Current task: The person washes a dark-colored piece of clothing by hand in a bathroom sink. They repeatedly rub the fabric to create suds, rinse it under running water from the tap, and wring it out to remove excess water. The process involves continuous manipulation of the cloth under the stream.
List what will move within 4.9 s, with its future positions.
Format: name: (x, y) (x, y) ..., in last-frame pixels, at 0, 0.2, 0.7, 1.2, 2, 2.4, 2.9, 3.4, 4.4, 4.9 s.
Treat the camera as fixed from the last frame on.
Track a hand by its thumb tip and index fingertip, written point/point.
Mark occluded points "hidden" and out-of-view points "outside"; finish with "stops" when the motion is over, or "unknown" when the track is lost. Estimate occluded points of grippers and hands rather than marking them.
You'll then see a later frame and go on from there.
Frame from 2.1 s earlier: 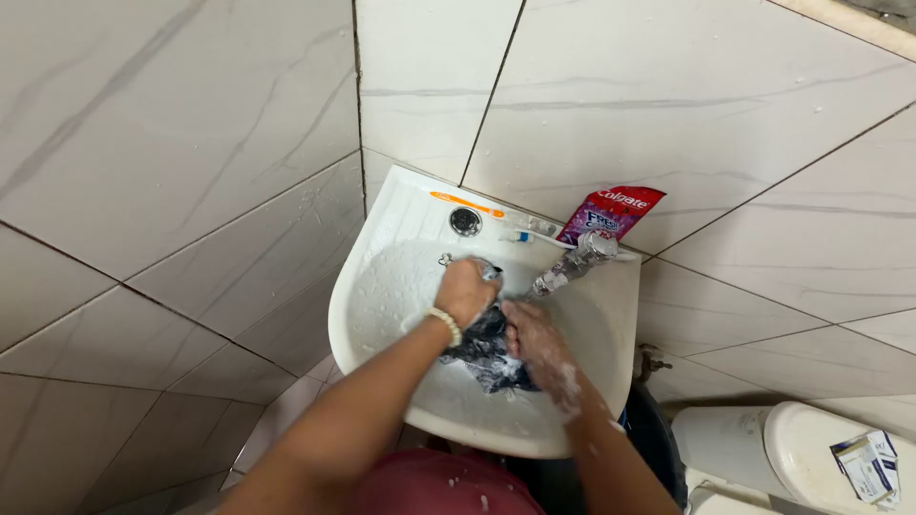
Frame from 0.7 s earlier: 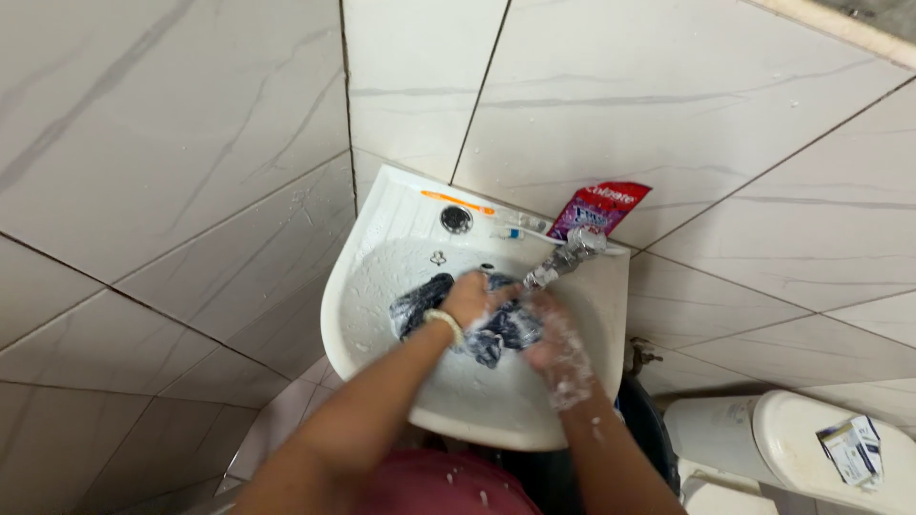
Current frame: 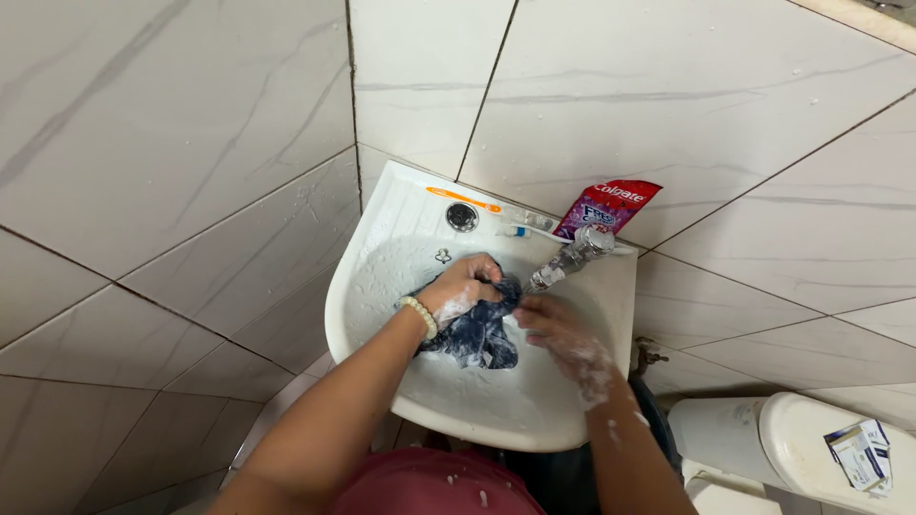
navy blue garment: (482, 329) (483, 317) (491, 326) (468, 322) (479, 324) (463, 327) (505, 334) (488, 340) (465, 354) (465, 360)
left hand: (495, 299)/(493, 283) (486, 289)/(484, 276) (511, 273)/(499, 280) (536, 309)/(539, 297) (561, 338)/(551, 305) (561, 331)/(544, 333) (499, 323)/(476, 309) (518, 268)/(504, 285) (505, 289)/(461, 312) (503, 290)/(465, 313)
right hand: (529, 319)/(521, 313) (514, 315)/(514, 309) (535, 285)/(525, 275) (525, 292)/(508, 291) (563, 308)/(532, 293) (525, 305)/(498, 295) (577, 300)/(555, 299) (513, 298)/(493, 298) (569, 249)/(573, 226) (563, 233)/(595, 251)

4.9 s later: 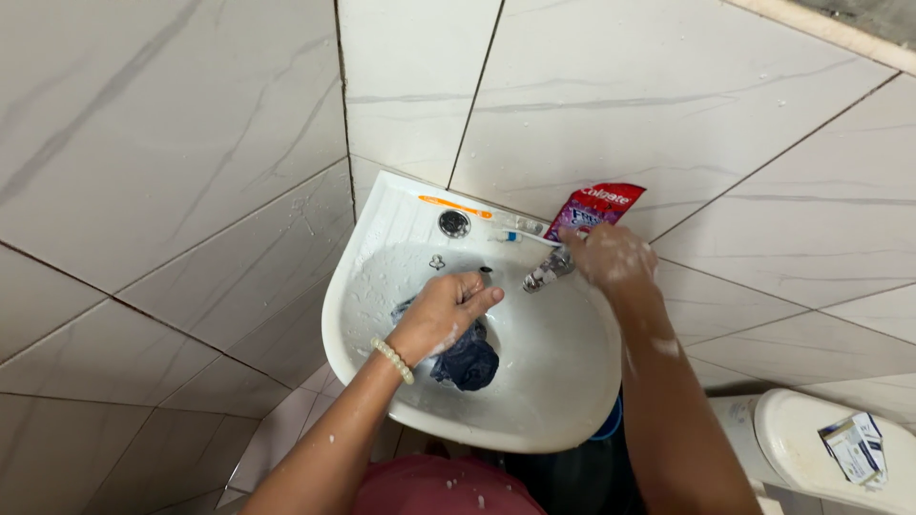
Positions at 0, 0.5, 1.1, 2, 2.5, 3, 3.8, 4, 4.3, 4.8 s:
navy blue garment: (467, 359) (520, 303) (434, 310) (453, 292) (459, 312) (473, 324) (470, 352) (478, 353) stops
left hand: (502, 289)/(465, 313) (495, 288)/(465, 297) (528, 280)/(520, 286) (521, 307)/(517, 281) (467, 251)/(467, 257) (496, 273)/(476, 248) (478, 360)/(479, 333) (515, 328)/(509, 314) (523, 297)/(525, 292) (519, 275)/(534, 276)
right hand: (559, 232)/(591, 249) (584, 249)/(559, 261) (491, 269)/(467, 274) (511, 269)/(475, 253) (498, 294)/(476, 288) (482, 303)/(474, 281) (576, 249)/(599, 258) (559, 239)/(598, 234) (569, 258)/(573, 241) (569, 253)/(572, 248)

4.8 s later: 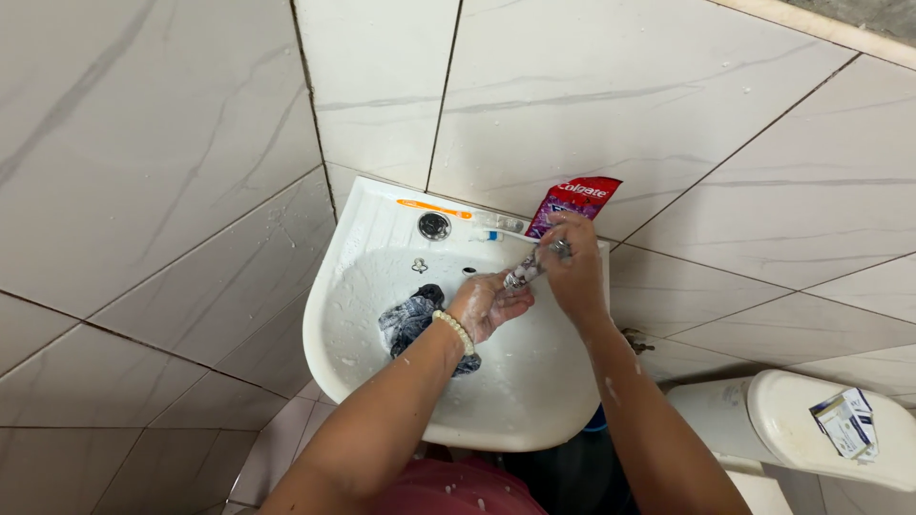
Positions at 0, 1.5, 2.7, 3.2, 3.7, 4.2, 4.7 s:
left hand: (502, 275)/(517, 276) (529, 324)/(531, 335) (533, 234)/(538, 255) (488, 258)/(493, 267) (518, 281)/(527, 290) (585, 236)/(578, 240) (512, 258)/(509, 267)
right hand: (547, 250)/(550, 246) (467, 313)/(464, 322) (475, 289)/(473, 282) (501, 284)/(507, 290) (532, 304)/(529, 308) (485, 288)/(480, 288) (546, 291)/(540, 299)

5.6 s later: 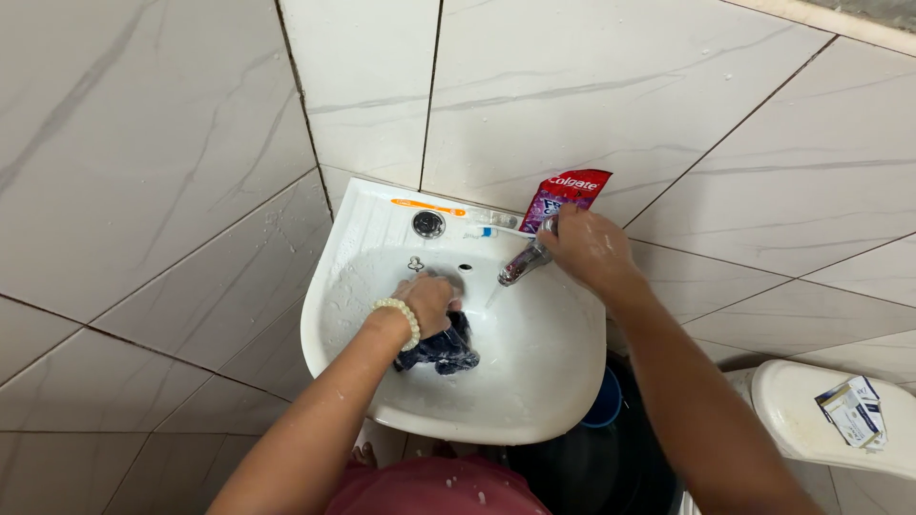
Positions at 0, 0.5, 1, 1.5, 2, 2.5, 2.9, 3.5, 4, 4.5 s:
navy blue garment: (447, 343) (369, 324) (318, 317) (360, 329) (281, 229) (378, 315) (325, 315) (284, 285) (341, 298) (197, 319)
left hand: (452, 323)/(458, 309) (467, 266)/(441, 290) (540, 313)/(507, 325) (466, 251)/(462, 263) (436, 290)/(424, 272) (449, 266)/(445, 286) (444, 250)/(446, 261) (490, 280)/(482, 288) (426, 234)/(429, 256) (477, 272)/(475, 266)
right hand: (542, 232)/(568, 227) (454, 291)/(461, 269) (464, 251)/(451, 258) (470, 262)/(443, 276) (500, 199)/(466, 200) (446, 282)/(428, 283) (426, 304)/(429, 311) (456, 254)/(438, 261) (465, 256)/(454, 268) (501, 251)/(488, 261)

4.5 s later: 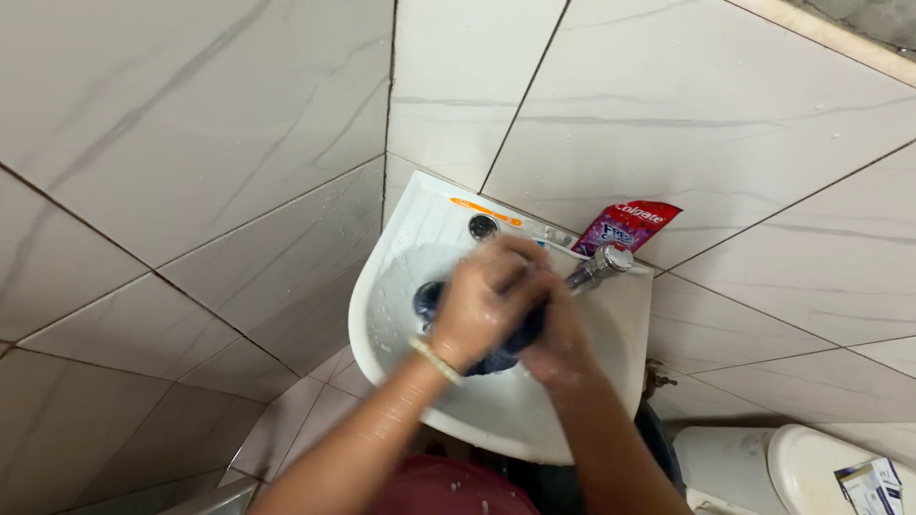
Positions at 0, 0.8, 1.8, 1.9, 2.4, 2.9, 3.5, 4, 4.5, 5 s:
navy blue garment: (508, 338) (487, 346) (502, 311) (507, 300) (492, 320) (523, 292) (515, 332) (517, 379) stops
charcoal black garment: (429, 302) (429, 302) (429, 302) (429, 302) (429, 302) (429, 302) (429, 302) (496, 319) (485, 316) (474, 303)
left hand: (544, 285)/(539, 278) (497, 246)/(466, 281) (497, 246)/(487, 262) (483, 233)/(470, 239) (453, 224)/(471, 189) (558, 306)/(537, 266) (502, 282)/(474, 277) (492, 285)/(492, 280) (484, 291)/(479, 290) (475, 260)/(466, 277)
right hand: (563, 267)/(548, 274) (494, 301)/(494, 298) (524, 258)/(514, 280) (511, 259)/(513, 260) (469, 300)/(476, 253) (554, 247)/(514, 239) (527, 304)/(541, 287) (493, 315)/(496, 288) (518, 280)/(526, 280) (534, 271)/(507, 272)

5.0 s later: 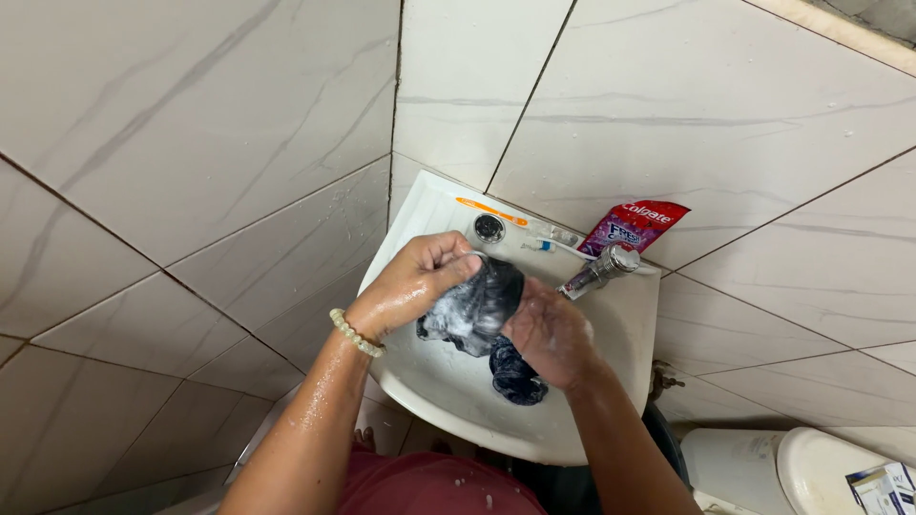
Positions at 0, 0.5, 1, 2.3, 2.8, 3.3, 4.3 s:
charcoal black garment: (475, 305) (495, 332) (494, 322) (485, 340) (489, 318) (490, 325) (501, 297)
left hand: (477, 263)/(467, 280) (512, 277)/(496, 286) (517, 250)/(511, 274) (510, 257)/(500, 277) (454, 225)/(452, 267) (512, 268)/(489, 292) (509, 294)/(513, 274)
right hand: (535, 274)/(508, 275) (515, 294)/(501, 293) (520, 282)/(503, 274) (506, 291)/(490, 295) (574, 271)/(566, 298) (541, 265)/(526, 266) (532, 286)/(510, 280)

